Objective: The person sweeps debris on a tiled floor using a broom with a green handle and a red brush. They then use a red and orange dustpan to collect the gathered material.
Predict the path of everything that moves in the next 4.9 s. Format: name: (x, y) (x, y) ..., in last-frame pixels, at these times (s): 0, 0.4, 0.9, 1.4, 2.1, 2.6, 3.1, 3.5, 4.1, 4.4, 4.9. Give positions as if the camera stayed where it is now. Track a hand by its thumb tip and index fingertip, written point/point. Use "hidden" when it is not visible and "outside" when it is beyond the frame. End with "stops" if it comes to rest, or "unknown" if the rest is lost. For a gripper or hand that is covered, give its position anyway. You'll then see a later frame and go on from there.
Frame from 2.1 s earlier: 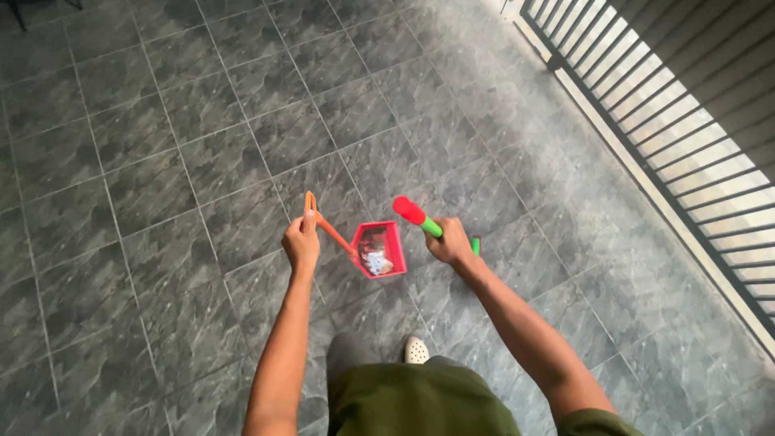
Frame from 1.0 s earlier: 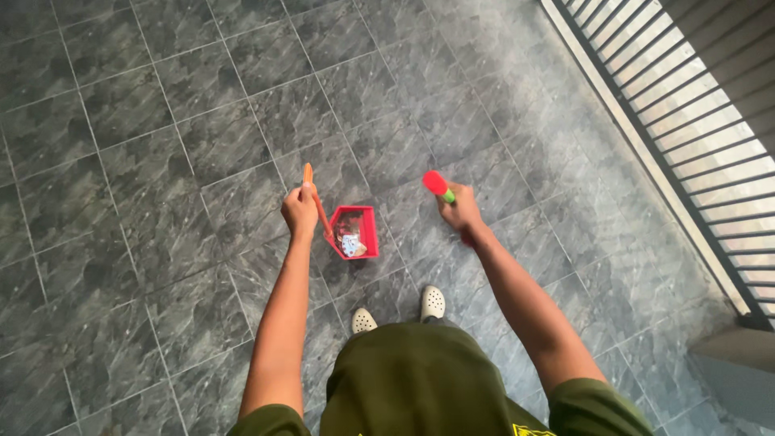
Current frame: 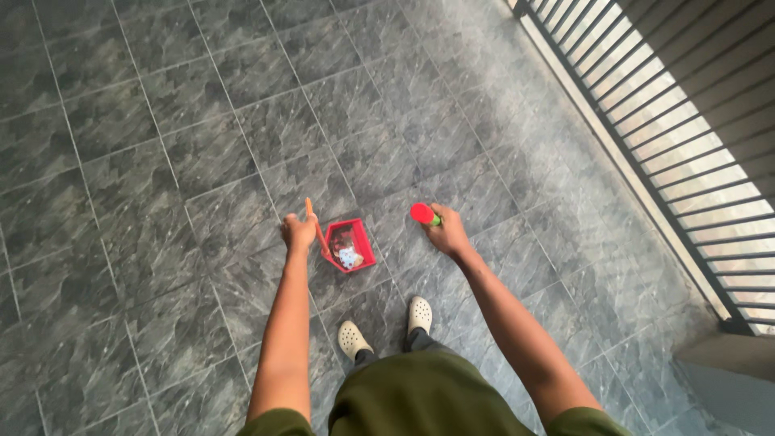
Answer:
green-handled broom with red brush: (435, 220) (429, 252) (504, 246) (448, 271) (457, 282) (376, 272) (473, 283) (428, 278) (495, 254) (504, 262) (443, 241)
left hand: (314, 207)/(296, 209) (397, 229)/(429, 236) (498, 242)/(497, 268) (430, 267)/(423, 298) (424, 285)/(417, 314) (346, 272)/(349, 295) (432, 294)/(435, 303) (410, 283)/(413, 299) (466, 250)/(468, 273) (492, 272)/(484, 293) (467, 253)/(465, 275)
right hand: (424, 220)/(429, 220) (424, 246)/(428, 247) (488, 234)/(493, 223) (439, 266)/(434, 260) (450, 273)/(452, 269) (371, 267)/(366, 258) (473, 278)/(473, 274) (421, 273)/(420, 269) (489, 250)/(493, 251) (493, 260)/(488, 249) (420, 238)/(407, 229)

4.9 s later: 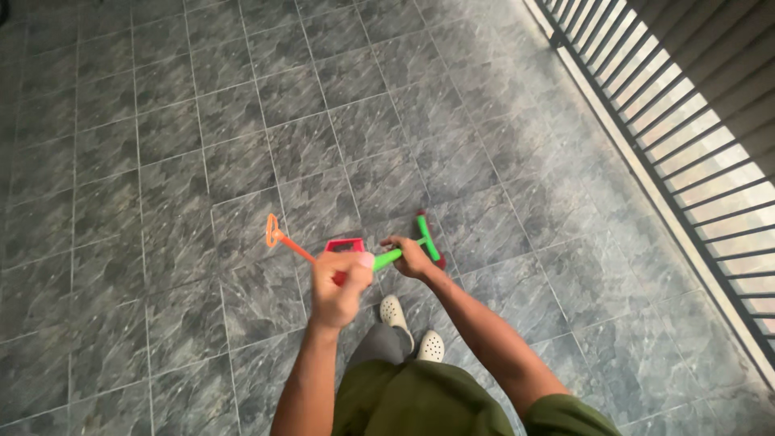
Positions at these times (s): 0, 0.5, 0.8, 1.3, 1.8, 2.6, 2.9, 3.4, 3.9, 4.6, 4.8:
green-handled broom with red brush: (392, 256) (476, 235) (401, 221) (387, 149) (457, 156) (467, 117) (444, 130) (352, 67) (396, 79) (366, 12) (415, 23)
left hand: (365, 260)/(365, 282) (438, 233)/(428, 251) (355, 194)/(352, 211) (293, 99)/(292, 132) (432, 126)/(427, 150) (418, 86)/(417, 108) (406, 102)/(407, 122) outside/(303, 24) (357, 53)/(353, 75) outside outside/(380, 6)
right hand: (393, 254)/(381, 243) (477, 236)/(480, 230) (406, 227)/(401, 222) (401, 171)/(394, 164) (455, 172)/(451, 165) (468, 139)/(464, 133) (448, 147)/(450, 143) (361, 108)/(362, 104) (406, 100)/(407, 94) (378, 58)/(371, 53) (421, 51)/(419, 43)

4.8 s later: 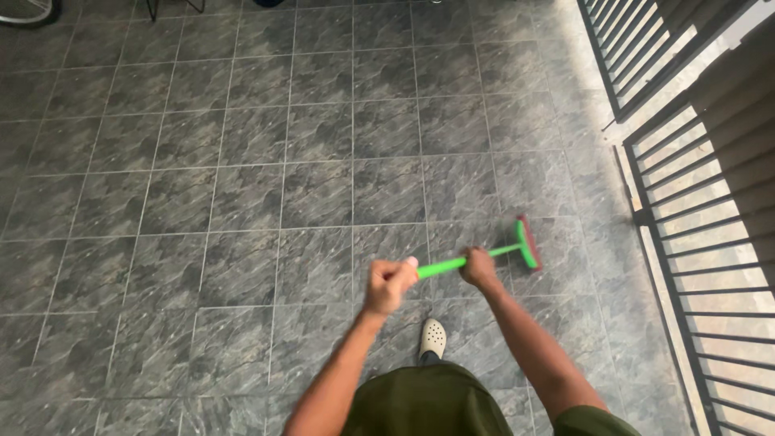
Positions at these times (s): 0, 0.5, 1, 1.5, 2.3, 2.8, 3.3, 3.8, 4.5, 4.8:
green-handled broom with red brush: (455, 263) (403, 248) (410, 205) (370, 171) (363, 125) (365, 118) (350, 103) (387, 138) (314, 135) (351, 169)
left hand: (412, 262)/(411, 285) (381, 229)/(372, 261) (337, 180)/(330, 210) (333, 139)/(316, 165) (305, 99)/(302, 118) (332, 58)/(320, 88) (267, 46)/(265, 68) (346, 109)/(344, 133) (228, 98)/(239, 124) (297, 153)/(293, 181)
right hand: (459, 262)/(458, 248) (399, 255)/(389, 241) (416, 219)/(420, 220) (378, 189)/(378, 188) (384, 147)/(385, 145) (371, 150)/(368, 148) (363, 139)/(364, 141) (397, 161)/(399, 158) (340, 165)/(333, 164) (372, 182)/(368, 179)

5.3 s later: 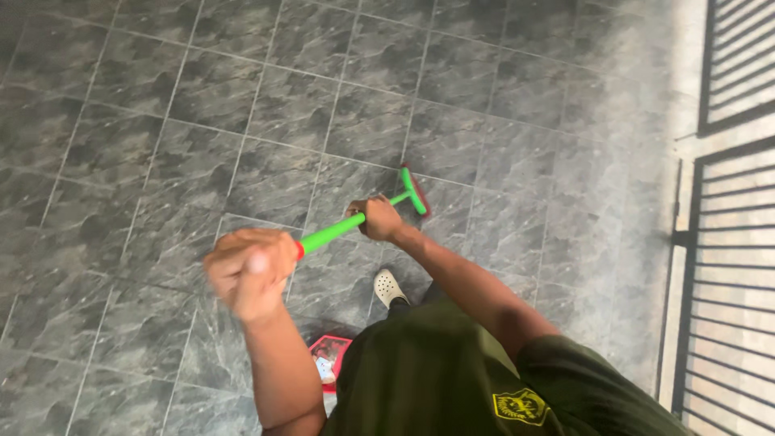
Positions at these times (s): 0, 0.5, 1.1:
green-handled broom with red brush: (351, 223) (491, 294) (454, 320)
left hand: (264, 242)/(262, 275) (462, 278)/(444, 296) (482, 404)/(445, 422)
right hand: (365, 223)/(353, 215) (487, 287)/(494, 273) (433, 293)/(426, 283)

